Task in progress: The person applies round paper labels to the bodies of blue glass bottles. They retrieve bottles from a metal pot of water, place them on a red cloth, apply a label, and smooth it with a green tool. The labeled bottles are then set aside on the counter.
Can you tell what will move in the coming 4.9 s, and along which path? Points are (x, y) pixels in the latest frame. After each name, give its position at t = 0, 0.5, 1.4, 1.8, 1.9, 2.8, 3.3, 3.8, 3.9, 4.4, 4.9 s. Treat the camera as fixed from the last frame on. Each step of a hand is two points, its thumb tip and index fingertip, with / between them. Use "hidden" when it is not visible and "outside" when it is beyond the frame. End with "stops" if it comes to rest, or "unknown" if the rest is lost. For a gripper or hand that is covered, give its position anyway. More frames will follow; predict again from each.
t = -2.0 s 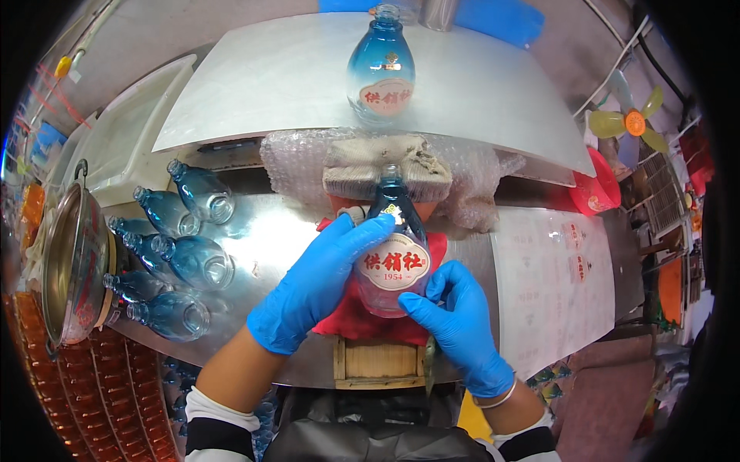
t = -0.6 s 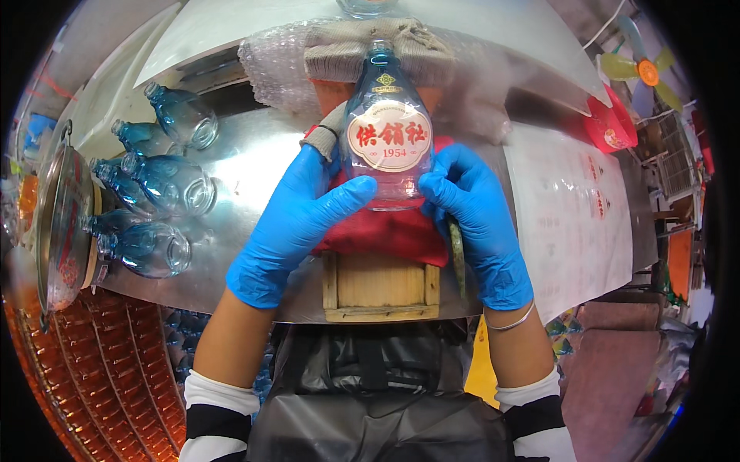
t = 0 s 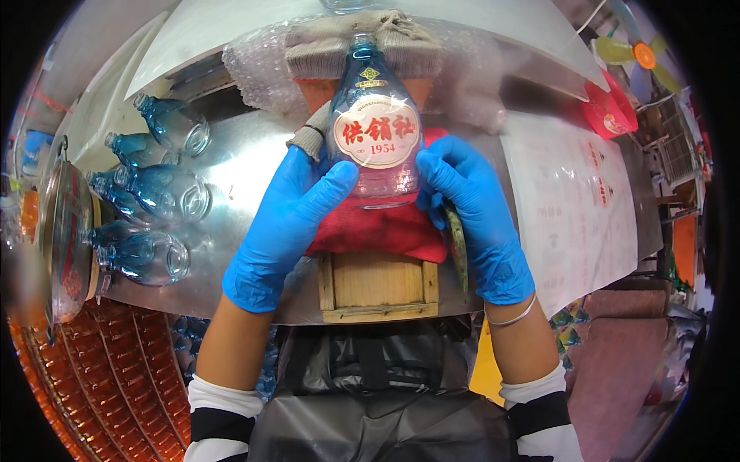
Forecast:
blue glass bottle with label: (375, 129) (370, 130) (383, 131) (380, 134) (372, 135) (373, 128) (375, 131) (381, 149) (381, 150) (381, 142) (374, 141)
green scraper: (458, 245) (421, 212) (389, 241) (373, 248) (393, 243) (383, 217) (385, 243) (389, 34) (376, 60) (443, 215) (465, 210)
left hand: (354, 165)/(336, 107) (357, 167)/(332, 112) (384, 206)/(329, 129) (376, 209)/(330, 131) (374, 210)/(329, 130) (367, 99)/(373, 101) (379, 75)/(395, 96) (360, 143)/(359, 116) (356, 143)/(357, 114) (366, 155)/(350, 113) (340, 144)/(346, 110)
right hand: (422, 153)/(425, 168) (439, 202)/(451, 192) (392, 285)/(359, 265) (399, 286)/(362, 276) (412, 277)/(377, 271) (406, 250)/(378, 242) (423, 247)/(390, 228) (382, 64)/(373, 13) (380, 69)/(366, 20) (401, 158)/(444, 153) (406, 150)/(430, 152)

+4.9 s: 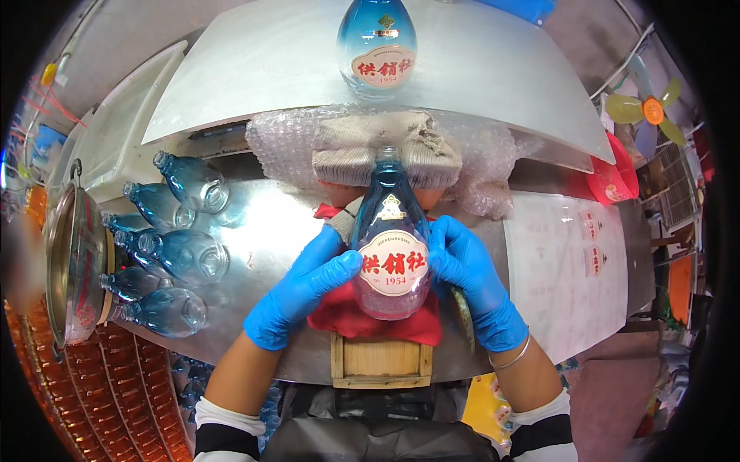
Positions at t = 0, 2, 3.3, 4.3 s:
green scraper: (462, 312) (450, 249) (457, 292) (413, 280)
left hand: (363, 258)/(367, 202) (404, 317)/(351, 220) (397, 303)/(344, 213) (404, 301)/(344, 213)
right hand: (418, 258)/(439, 254) (457, 227)/(468, 239) (467, 277)/(480, 285) (433, 311)/(414, 296)

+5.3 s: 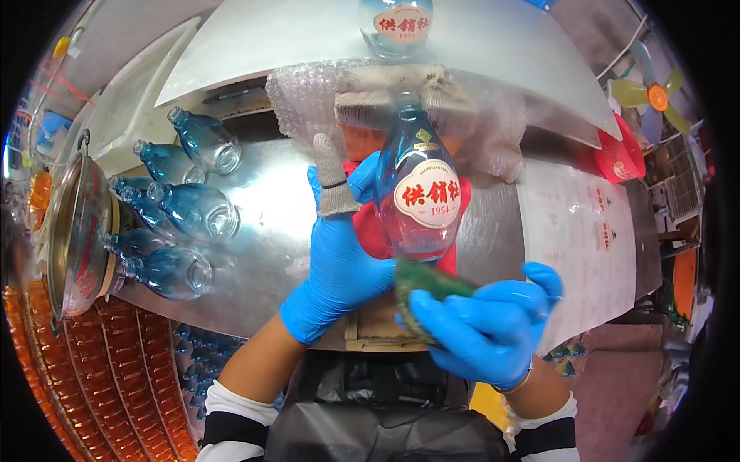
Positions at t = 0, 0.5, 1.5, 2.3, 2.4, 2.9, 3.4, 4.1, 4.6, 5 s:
blue glass bottle with label: (420, 185) (407, 185) (401, 191) (561, 416) (531, 418) (480, 451) hidden hidden hidden hidden
green scraper: (428, 295) (433, 288) (487, 217) (564, 457) (524, 457) (474, 452) (517, 428) (608, 350) (586, 324) (589, 337)
blue glass bottle: (170, 273) (170, 273) (170, 273) (170, 273) (170, 273) (170, 273) (170, 273) (191, 285) (419, 171) (417, 179)
round label with red characters: (606, 236) (606, 236) (606, 236) (606, 236) (606, 236) (606, 236) (606, 236) (606, 236) (606, 236) (616, 266)
left hand: (422, 252)/(381, 160) (413, 258)/(381, 169) (409, 256)/(376, 142) (507, 349)/(591, 295) (500, 330)/(575, 273) (468, 308)/(515, 256) (458, 342)/(481, 326) (203, 271)/(161, 254) (402, 230)/(367, 143) (382, 251)/(361, 152)
right hand: (434, 326)/(411, 313) (455, 302)/(441, 308) (508, 196)/(491, 193) (565, 435)/(578, 421) (533, 434)/(542, 427) (490, 454)/(488, 457) (566, 387)/(565, 383) (631, 325)/(621, 330) (604, 290)/(607, 267) (609, 306)/(613, 280)

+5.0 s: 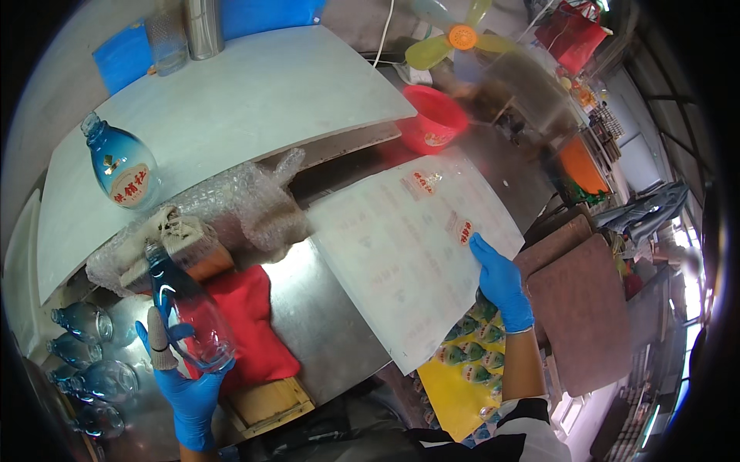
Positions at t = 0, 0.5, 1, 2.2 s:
green scraper: (483, 300) hidden hidden (251, 355)
round label with red characters: (466, 233) (467, 246) (483, 270) (193, 331)
left hand: (221, 360)/(153, 310) (228, 359)/(152, 311) (239, 357)/(168, 303) (218, 356)/(170, 290)
right hand: (489, 262)/(478, 239) (491, 261)/(501, 257) (500, 277)/(493, 278) (186, 308)/(194, 296)

